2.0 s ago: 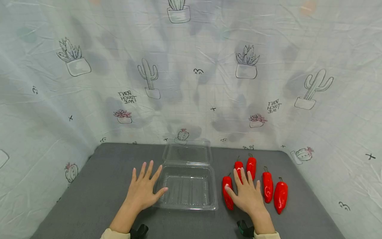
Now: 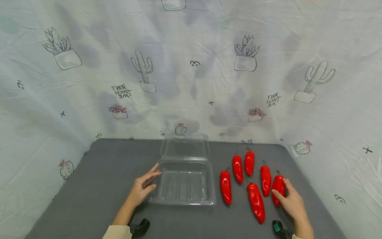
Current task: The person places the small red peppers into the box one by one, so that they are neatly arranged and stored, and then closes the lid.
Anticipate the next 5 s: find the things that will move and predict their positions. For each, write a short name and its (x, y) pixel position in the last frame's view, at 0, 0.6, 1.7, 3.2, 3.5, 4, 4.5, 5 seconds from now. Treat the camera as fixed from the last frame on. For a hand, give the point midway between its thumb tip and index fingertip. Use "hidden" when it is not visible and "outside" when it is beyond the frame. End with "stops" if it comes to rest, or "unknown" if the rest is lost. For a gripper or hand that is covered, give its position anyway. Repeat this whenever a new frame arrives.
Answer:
red pepper: (278, 190) (279, 190) (272, 180) (228, 180) (219, 179) (203, 179) (192, 183) (186, 188)
right hand: (278, 186) (281, 186) (273, 175) (230, 177) (220, 176) (205, 176) (192, 180) (184, 186)

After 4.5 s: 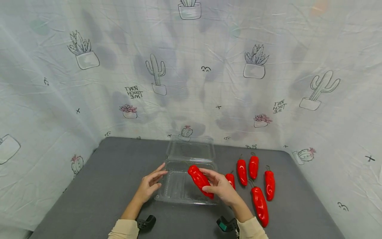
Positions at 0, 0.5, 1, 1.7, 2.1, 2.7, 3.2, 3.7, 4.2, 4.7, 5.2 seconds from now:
red pepper: (201, 181) (195, 186) (190, 189) (189, 192) stops
right hand: (199, 180) (191, 185) (186, 190) (184, 193) (184, 191) (185, 182) (195, 176) (216, 175) (247, 177) (271, 178) (277, 181)

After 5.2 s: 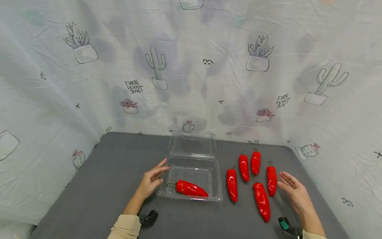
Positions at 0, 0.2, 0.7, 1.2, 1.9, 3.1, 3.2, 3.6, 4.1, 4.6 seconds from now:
red pepper: (272, 180) (272, 180) (272, 180) (272, 179) (273, 179) (265, 170) (263, 170) (252, 169) (236, 170) (219, 170)
right hand: (279, 177) (277, 179) (273, 178) (272, 178) (273, 177) (263, 168) (260, 169) (251, 168) (235, 169) (218, 169)

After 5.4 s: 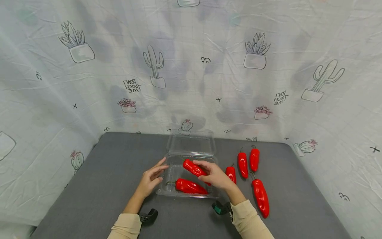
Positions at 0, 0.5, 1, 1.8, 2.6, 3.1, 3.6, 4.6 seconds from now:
red pepper: (196, 171) (194, 173) (193, 175) stops
right hand: (193, 171) (190, 174) (190, 176) (189, 178) (189, 177) (189, 172) (193, 168) (245, 178)

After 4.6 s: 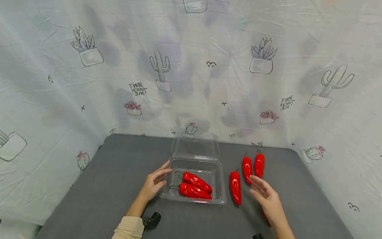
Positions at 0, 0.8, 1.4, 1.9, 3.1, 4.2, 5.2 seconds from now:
red pepper: (266, 203) (266, 203) (266, 205) (265, 205) (265, 200) (238, 184) (212, 168)
right hand: (250, 184) (268, 194) (263, 197) (263, 197) (263, 192) (235, 177) (205, 163)

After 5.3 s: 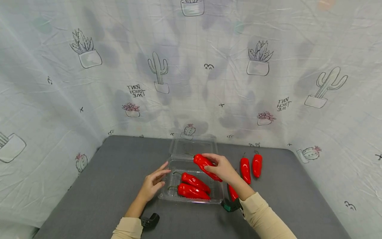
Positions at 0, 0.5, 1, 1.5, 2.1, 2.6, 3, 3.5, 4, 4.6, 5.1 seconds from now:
red pepper: (207, 167) (201, 168) (200, 172) (200, 174) stops
right hand: (201, 162) (193, 165) (191, 169) (192, 170) (193, 172) (192, 174) (193, 172) (195, 167) (204, 161) (223, 159) (247, 158)

